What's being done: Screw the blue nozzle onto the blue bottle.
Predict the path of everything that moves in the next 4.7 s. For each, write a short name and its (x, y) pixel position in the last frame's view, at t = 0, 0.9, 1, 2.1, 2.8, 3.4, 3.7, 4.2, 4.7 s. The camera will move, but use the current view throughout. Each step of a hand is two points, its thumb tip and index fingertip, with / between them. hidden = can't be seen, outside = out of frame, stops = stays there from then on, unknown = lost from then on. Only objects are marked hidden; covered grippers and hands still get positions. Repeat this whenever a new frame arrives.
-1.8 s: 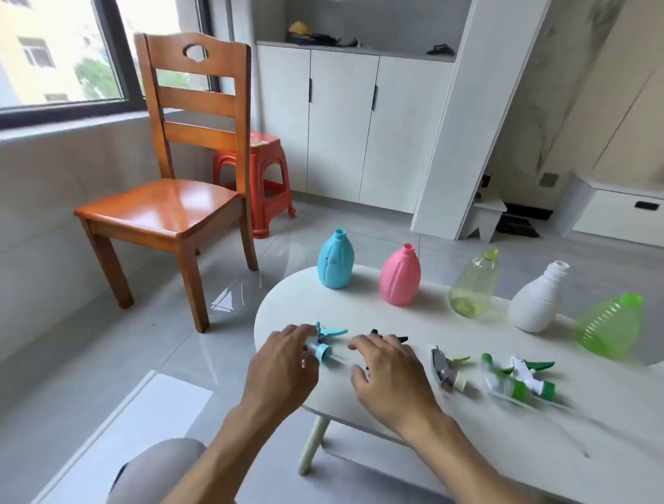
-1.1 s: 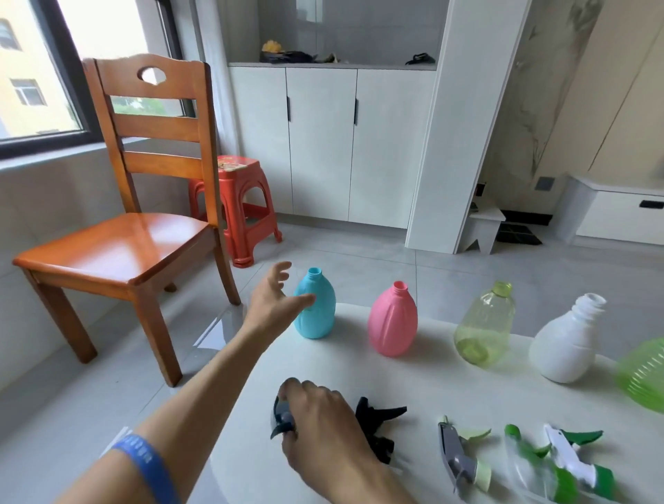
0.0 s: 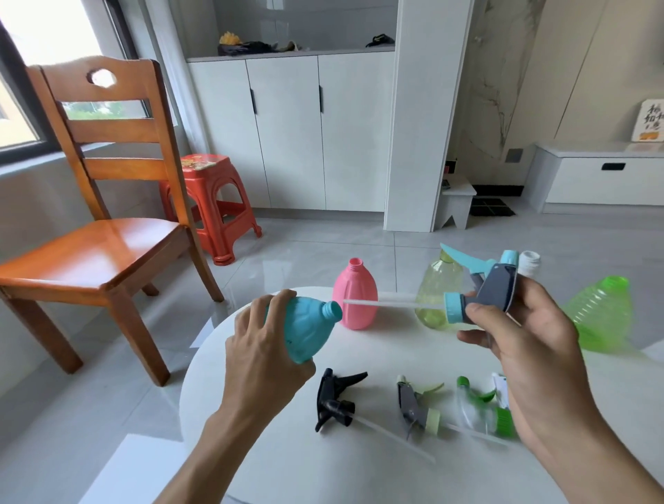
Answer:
blue bottle: (305, 326) (358, 340) (361, 343) (358, 337) (406, 414) (410, 394) (412, 387) (353, 330) (281, 289)
blue and gray spray nozzle: (488, 286) (428, 325) (431, 329) (432, 335) (443, 279) (423, 284) (429, 279) (374, 265) (271, 238)
left hand: (308, 364)/(293, 299) (353, 384)/(356, 305) (353, 386)/(357, 308) (355, 374)/(352, 302) (402, 394)/(435, 381) (432, 435)/(428, 354) (436, 429)/(426, 338) (389, 365)/(349, 303) (301, 302)/(273, 270)
right hand: (471, 307)/(476, 279) (412, 343)/(420, 318) (408, 341)/(420, 310) (415, 317)/(411, 334) (449, 304)/(405, 297) (424, 310)/(398, 308) (418, 305)/(402, 308) (353, 308)/(353, 286) (383, 368)/(380, 335)

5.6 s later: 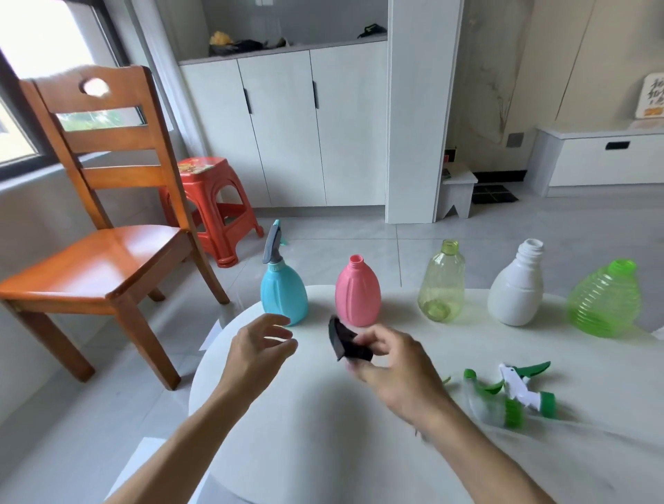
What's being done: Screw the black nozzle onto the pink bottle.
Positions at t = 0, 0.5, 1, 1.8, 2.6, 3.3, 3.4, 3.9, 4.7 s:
pink bottle: (357, 293) (372, 280) (369, 294) (372, 320) (390, 338) (379, 335) (382, 336) (376, 331) (387, 344)
black spray nozzle: (348, 342) (533, 251) (567, 248) (476, 283) (454, 297) (450, 336) (460, 351) (442, 302) (462, 349)
left hand: (293, 344)/(292, 325) (383, 297)/(340, 269) (360, 337)/(336, 280) (373, 356)/(354, 291) (396, 376)/(381, 300) (376, 370)/(374, 298) (376, 369)/(375, 298) (379, 370)/(369, 296) (398, 378)/(379, 308)
right hand: (350, 359)/(351, 348) (509, 283)/(512, 258) (528, 274)/(544, 240) (455, 312)/(468, 264) (440, 325)/(468, 250) (447, 330)/(462, 348) (446, 319)/(453, 341) (439, 316)/(438, 351) (450, 323)/(458, 303)

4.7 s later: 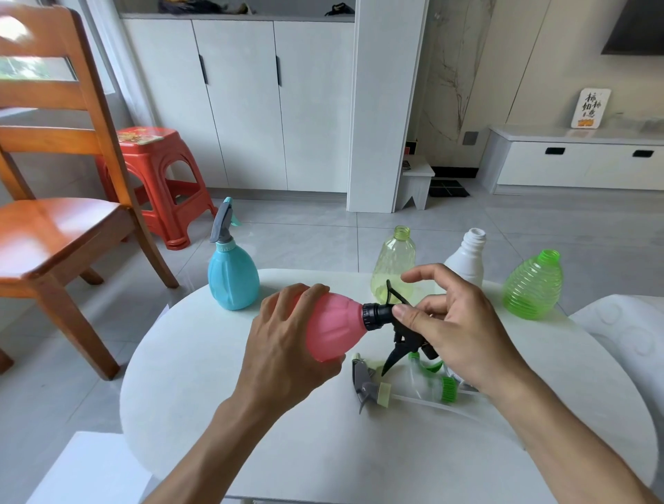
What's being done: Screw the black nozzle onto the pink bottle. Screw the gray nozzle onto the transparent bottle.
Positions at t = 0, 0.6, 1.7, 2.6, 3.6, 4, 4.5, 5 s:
pink bottle: (331, 325) (347, 363) (369, 346) (321, 299) (315, 271) stops
black spray nozzle: (403, 329) (350, 266) (390, 252) (309, 240) (315, 224) stops
transparent yellowish bottle: (394, 264) (394, 264) (394, 264) (394, 264) (394, 264) (394, 264) (402, 261) (390, 283)
gray spray nozzle with pale green trigger: (367, 382) (367, 382) (367, 382) (367, 382) (367, 382) (380, 357) (549, 234) (546, 203)
left hand: (344, 360)/(328, 290) (367, 385)/(373, 332) (395, 380)/(374, 311) (357, 306)/(308, 269) (319, 346)/(284, 307) (332, 345)/(323, 295) (418, 285)/(380, 235) (397, 323)/(378, 267)
right hand: (395, 305)/(404, 286) (394, 311)/(378, 271) (385, 273)/(363, 270) (364, 310)/(376, 268) (391, 369)/(387, 340) (381, 356)/(380, 350) (520, 253)/(520, 242) (521, 243)/(537, 211)

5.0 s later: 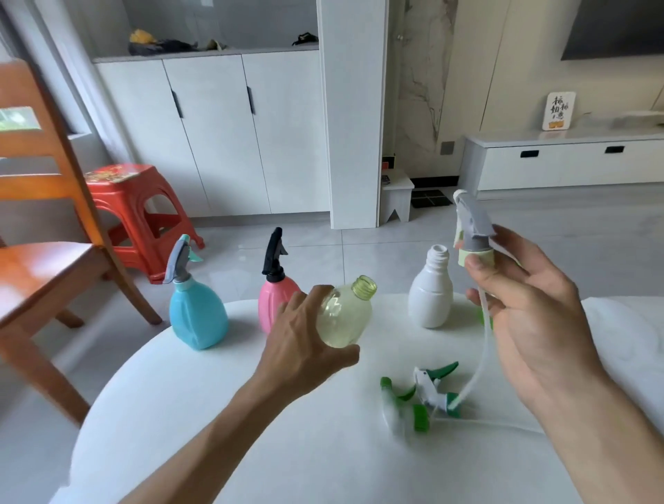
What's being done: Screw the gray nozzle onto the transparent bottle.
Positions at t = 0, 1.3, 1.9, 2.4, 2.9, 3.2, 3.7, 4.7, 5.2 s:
transparent yellowish bottle: (343, 315) (279, 347) (296, 350) (294, 357) (291, 369) (290, 367) (295, 364) (298, 358) (303, 359)
gray spray nozzle with pale green trigger: (472, 228) (450, 261) (357, 310) (350, 321) (349, 364) (351, 363) (360, 370) (360, 367) (367, 365)
left hand: (353, 356)/(334, 297) (277, 383)/(264, 326) (295, 389)/(280, 329) (291, 399)/(279, 336) (288, 410)/(287, 328) (293, 400)/(289, 307) (300, 404)/(293, 309) stops
right hand: (463, 266)/(478, 230) (421, 297)/(424, 254) (337, 347)/(348, 283) (345, 351)/(343, 299) (348, 372)/(336, 354) (333, 383)/(338, 358) (333, 383)/(339, 332) (326, 367)/(339, 331) (329, 351)/(345, 328)

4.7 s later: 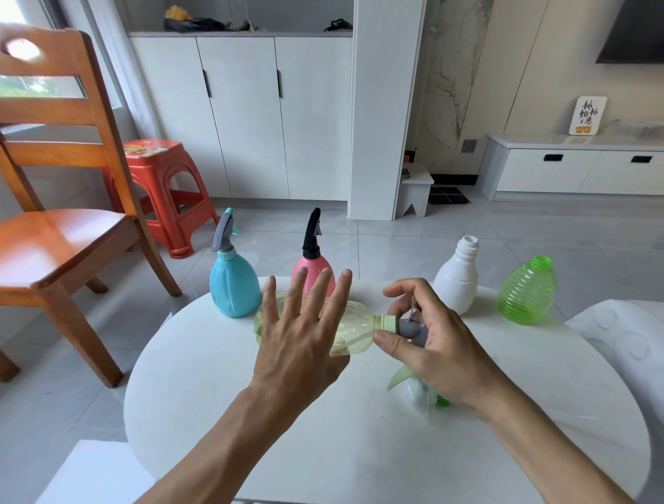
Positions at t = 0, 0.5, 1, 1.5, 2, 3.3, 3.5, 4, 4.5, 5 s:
transparent yellowish bottle: (338, 326) (343, 327) (350, 328) (349, 415) (377, 355) (374, 385) (373, 370) (384, 283) (377, 281) (382, 281)
gray spray nozzle with pale green trigger: (408, 331) (415, 330) (399, 304) (398, 273) (394, 255) (410, 260) (394, 251) (409, 209) (385, 223) (390, 224)
left hand: (338, 365)/(339, 277) (341, 364)/(342, 277) (362, 370)/(356, 292) (362, 411)/(416, 394) (409, 376)/(392, 295) (407, 383)/(400, 349) (404, 367)/(400, 332) (370, 286)/(355, 256) (368, 337)/(370, 293) (367, 336)/(372, 294)
right hand: (375, 331)/(385, 301) (378, 316)/(391, 299) (423, 280)/(389, 303) (393, 305)/(367, 302) (386, 283)/(373, 287) (398, 279)/(378, 282) (381, 278)/(366, 279) (387, 242)/(395, 234) (378, 247)/(386, 237) (381, 253)/(384, 241)

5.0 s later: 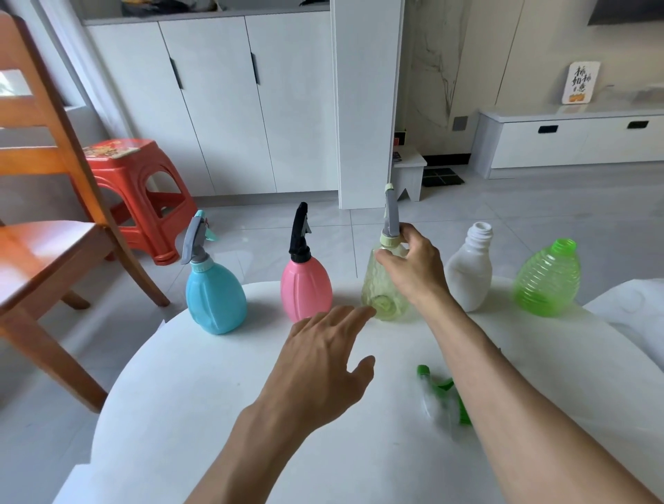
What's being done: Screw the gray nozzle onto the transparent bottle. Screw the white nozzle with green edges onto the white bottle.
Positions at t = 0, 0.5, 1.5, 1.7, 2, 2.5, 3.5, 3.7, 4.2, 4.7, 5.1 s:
white bottle: (469, 269) (469, 269) (513, 279) (488, 319) (412, 327) (368, 318) (335, 325) (340, 326) (374, 345) (375, 349) (368, 349)
translucent white nozzle with green edges: (440, 399) (440, 399) (440, 399) (440, 399) (440, 399) (441, 398) (588, 263) (585, 265) (475, 310) (479, 315) (461, 323)
left hand: (374, 353)/(375, 301) (395, 335)/(392, 284) (416, 330)/(401, 272) (484, 379)/(412, 252) (426, 382)/(394, 285) (361, 357)/(351, 266) (331, 370)/(312, 279) (339, 371)/(321, 280) (359, 384)/(357, 295) (361, 391)/(359, 297) (357, 392)/(356, 297)
right hand: (381, 249)/(384, 235) (416, 261)/(433, 239) (505, 241)/(518, 240) (489, 279)/(492, 269) (460, 341)/(451, 299) (454, 406)/(433, 374) (559, 287)/(572, 254) (551, 291)/(566, 259) (441, 342)/(449, 296) (443, 334)/(455, 289) (437, 357)/(432, 306)

